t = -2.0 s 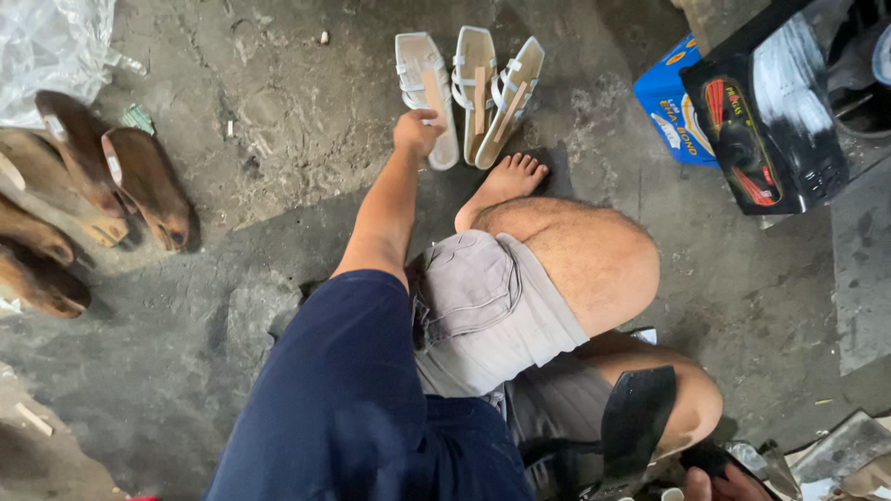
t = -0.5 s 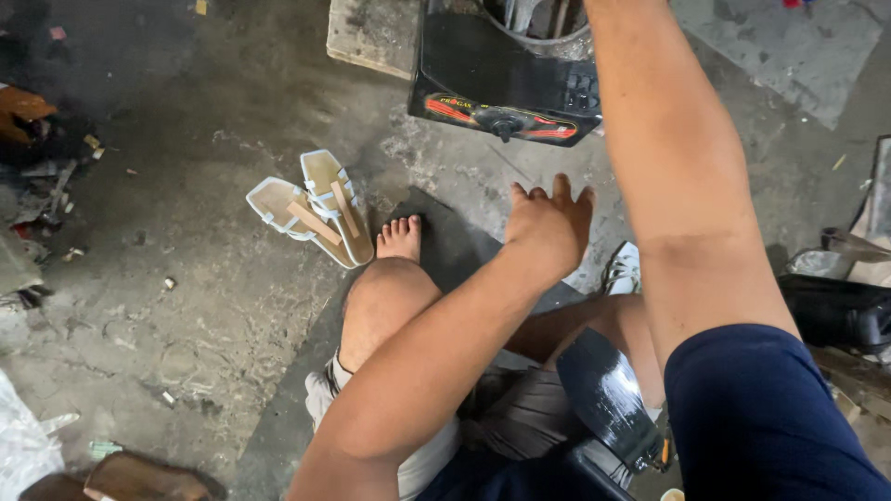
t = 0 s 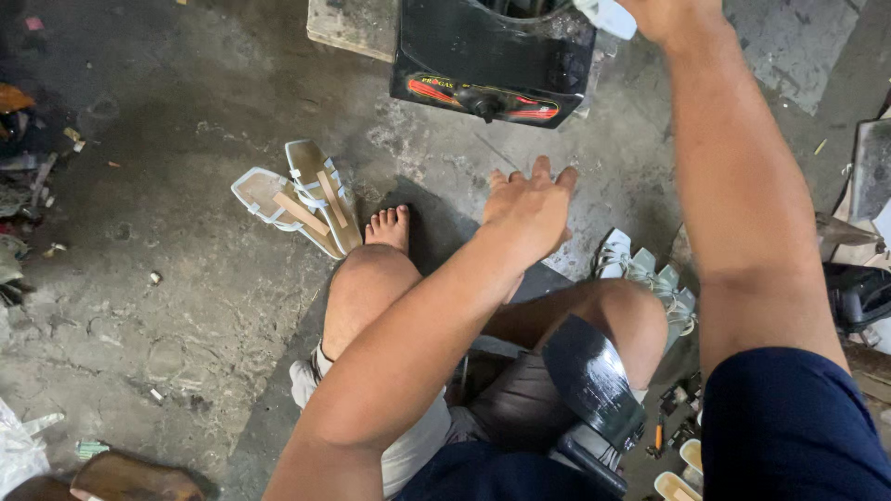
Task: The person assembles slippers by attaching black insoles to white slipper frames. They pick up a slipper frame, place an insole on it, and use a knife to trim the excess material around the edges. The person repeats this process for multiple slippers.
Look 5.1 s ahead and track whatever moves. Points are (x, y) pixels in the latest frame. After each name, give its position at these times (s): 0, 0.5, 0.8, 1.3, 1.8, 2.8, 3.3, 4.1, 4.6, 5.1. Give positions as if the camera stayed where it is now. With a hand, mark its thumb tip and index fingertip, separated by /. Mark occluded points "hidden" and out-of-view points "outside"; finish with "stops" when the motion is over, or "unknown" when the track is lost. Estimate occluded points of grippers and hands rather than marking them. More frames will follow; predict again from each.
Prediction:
white strappy slipper: hidden (611, 75) (562, 275) (496, 439) (482, 472) outside (493, 496) (572, 425) (541, 434) (580, 453)
black sole: (593, 379) (593, 379) (593, 379) (593, 379) (683, 468) outside outside (586, 471) (555, 486) outside
left hand: (564, 238)/(568, 174) (539, 106)/(455, 14) (547, 181)/(563, 147) (486, 373)/(488, 321) (472, 458)/(453, 377) outside/(520, 467) outside/(519, 445) outside/(458, 432) (526, 494)/(507, 479) (571, 479)/(574, 424)

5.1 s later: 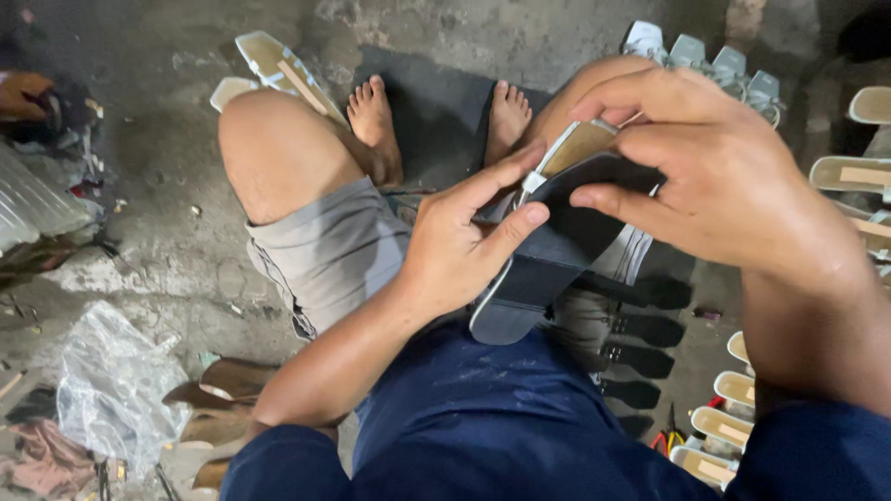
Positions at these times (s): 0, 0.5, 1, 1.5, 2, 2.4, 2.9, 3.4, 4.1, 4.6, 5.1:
white strappy slipper: (543, 181) (529, 190) (518, 191) (497, 207) (522, 229) (500, 219) (504, 227) (510, 222) (529, 223) (716, 276) (629, 245)
black sole: (557, 244) (534, 238) (518, 240) (489, 223) (534, 216) (497, 202) (502, 208) (508, 207) (540, 212) (711, 236) (627, 212)
left hand: (539, 214)/(532, 152) (496, 224)/(498, 205) (488, 199)/(494, 167) (418, 153)/(409, 124) (521, 263)/(518, 213) (534, 243)/(553, 215) (558, 247)/(564, 219) (549, 239)/(555, 219) (543, 233)/(546, 216) (682, 351)/(694, 306) (557, 323)/(544, 277)
right hand: (586, 204)/(619, 157) (585, 195)/(594, 188) (556, 212)/(582, 166) (605, 241)/(606, 173) (558, 244)/(570, 220) (565, 242)/(579, 216) (581, 244)/(588, 225) (598, 260)/(589, 238) (625, 243)/(604, 225) (726, 384)/(737, 321) (597, 350)/(585, 286)

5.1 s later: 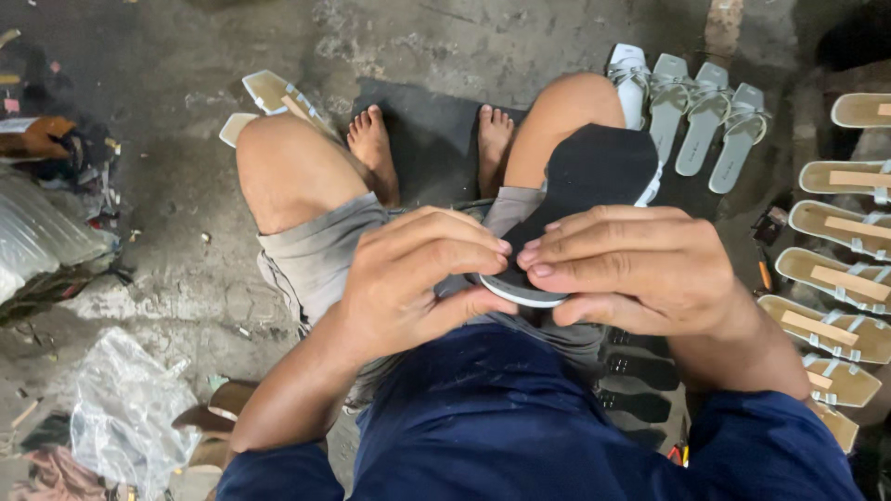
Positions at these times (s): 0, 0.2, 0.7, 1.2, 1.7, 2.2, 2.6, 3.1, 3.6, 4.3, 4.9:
white strappy slipper: (574, 230) (563, 219) (531, 219) (534, 226) (532, 227) (513, 220) (533, 136) (492, 204) (453, 184) (456, 260) (454, 262)
black sole: (574, 202) (565, 183) (526, 191) (526, 198) (523, 197) (516, 185) hidden hidden hidden (468, 259) (468, 262)
black-handled tool: (579, 281) (579, 281) (579, 281) (579, 281) (579, 281) (579, 281) hidden hidden hidden (581, 293) (543, 280)
left hand: (516, 307)/(499, 262) (514, 307)/(490, 259) (491, 265)/(475, 240) (507, 250)/(494, 231) (499, 253)/(485, 234) (493, 255)/(482, 215) (508, 262)/(504, 230) (472, 218)/(478, 195) (479, 226)/(372, 120) (467, 315)/(443, 186) (475, 315)/(440, 195)
right hand: (549, 327)/(536, 268) (528, 305)/(517, 251) (520, 244)/(523, 212) (538, 230)/(540, 203) (535, 232)/(536, 211) (521, 223)/(528, 205) (542, 191)/(534, 174) (522, 210)/(545, 198) (510, 243)/(515, 204) (555, 312)/(546, 285) (513, 312)/(506, 298)

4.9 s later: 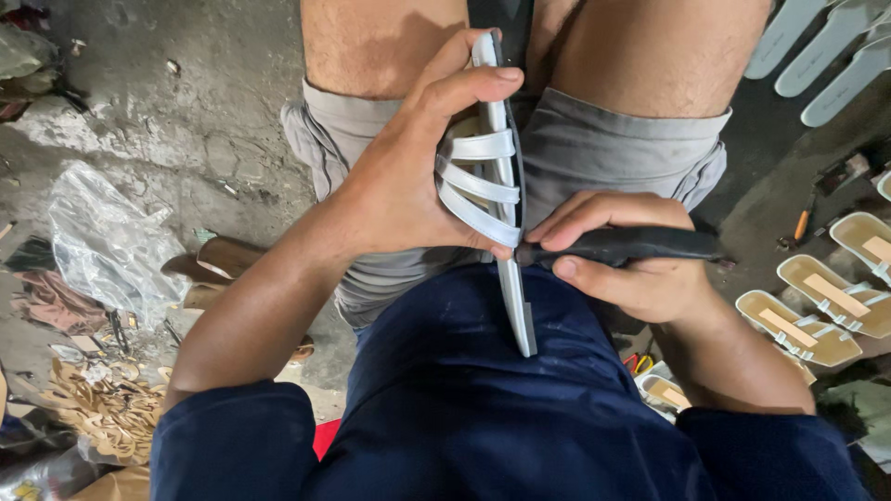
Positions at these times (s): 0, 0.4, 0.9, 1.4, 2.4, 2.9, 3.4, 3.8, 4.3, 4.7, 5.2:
white strappy slipper: (498, 192) (491, 200) (497, 201) (501, 210) (501, 216) (511, 196) (543, 158) (553, 170) (553, 195) (529, 197) (498, 232)
black sole: (518, 195) (508, 201) (518, 202) (525, 215) (516, 216) (529, 202) (565, 156) (575, 168) (583, 193) (558, 195) (516, 239)
black-handled tool: (626, 246) (619, 250) (630, 235) (640, 198) (636, 180) (684, 132) (695, 175) (732, 180) (739, 211) (689, 251) (607, 288)
left hand: (508, 260)/(500, 88) (496, 237)/(484, 91) (501, 222)/(503, 96) (513, 222)/(517, 114) (496, 179)/(495, 56) (508, 147)/(503, 5) (546, 194)/(570, 66) (553, 174)/(583, 95) (577, 191)/(594, 148) (547, 263)/(602, 97) (503, 282)/(534, 212)
right hand: (559, 265)/(553, 246) (552, 258)/(553, 237) (561, 243)/(565, 222) (570, 229)/(565, 210) (572, 192)/(573, 169) (593, 162)/(594, 139) (612, 188)/(611, 165) (645, 195)/(650, 168) (640, 218)/(652, 191) (616, 272)/(617, 245) (552, 290)/(555, 278)

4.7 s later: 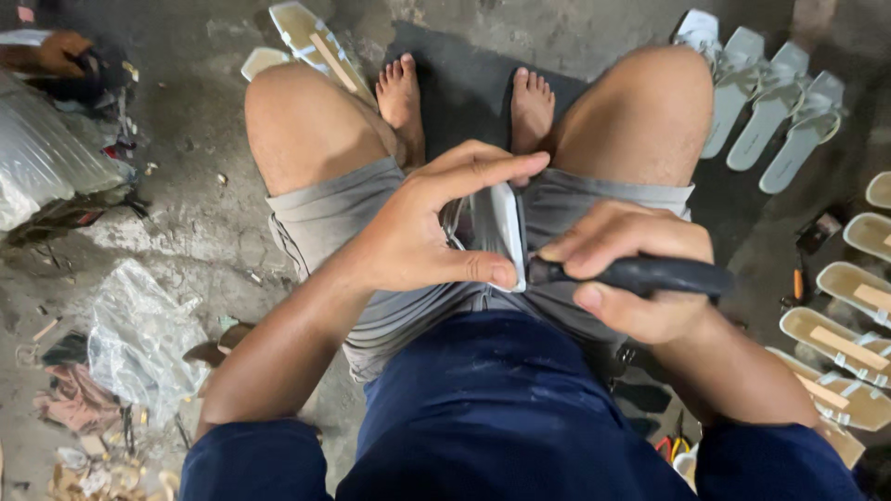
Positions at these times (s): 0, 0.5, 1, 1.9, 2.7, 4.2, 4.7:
white strappy slipper: (498, 237) (489, 275) (485, 283) (479, 213) (490, 238) (496, 235) (500, 238)
black sole: (521, 234) (505, 281) (500, 294) (487, 206) (500, 239) (505, 230) (510, 234)
black-handled tool: (633, 274) (590, 324) (583, 326) (586, 327) (600, 322) (607, 304) (608, 299)
left hand: (518, 289)/(545, 161) (496, 320)/(518, 257) (496, 327)/(519, 276) (487, 254)/(422, 165) (497, 334)/(494, 216) (500, 319)/(507, 225) (507, 319)/(514, 251)
right hand: (575, 294)/(573, 272) (539, 325)/(540, 313) (537, 333)/(537, 320) (522, 286)/(542, 259) (545, 335)/(546, 320) (546, 324)/(545, 308) (547, 317)/(543, 301)

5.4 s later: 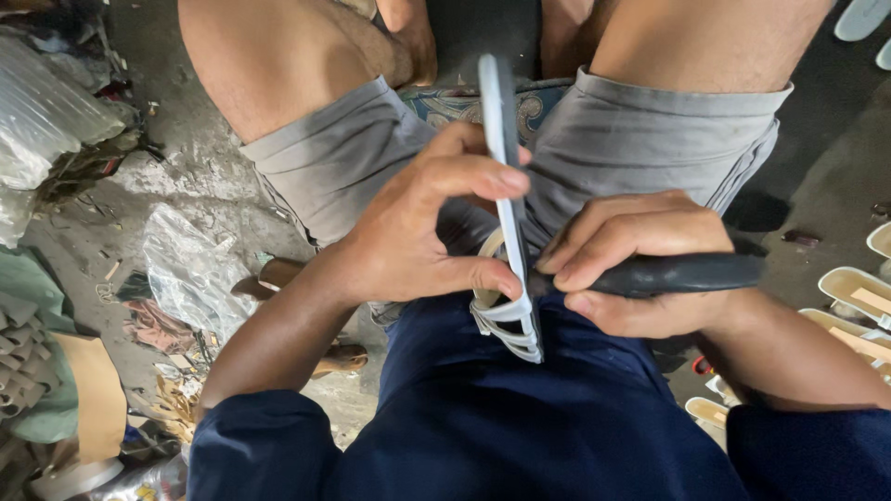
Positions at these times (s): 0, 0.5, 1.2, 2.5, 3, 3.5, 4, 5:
white strappy slipper: (508, 216) (456, 153) (844, 29) hidden hidden hidden hidden hidden
black-handled tool: (651, 274) (626, 264) (583, 218) stops
black sole: hidden hidden (708, 75) outside outside outside outside outside
left hand: (516, 298)/(506, 190) (487, 177)/(443, 55) (272, 44)/outside outside outside outside outside outside
right hand: (568, 300)/(570, 280) (616, 273)/(595, 221) (791, 95)/(827, 86) outside outside outside outside outside

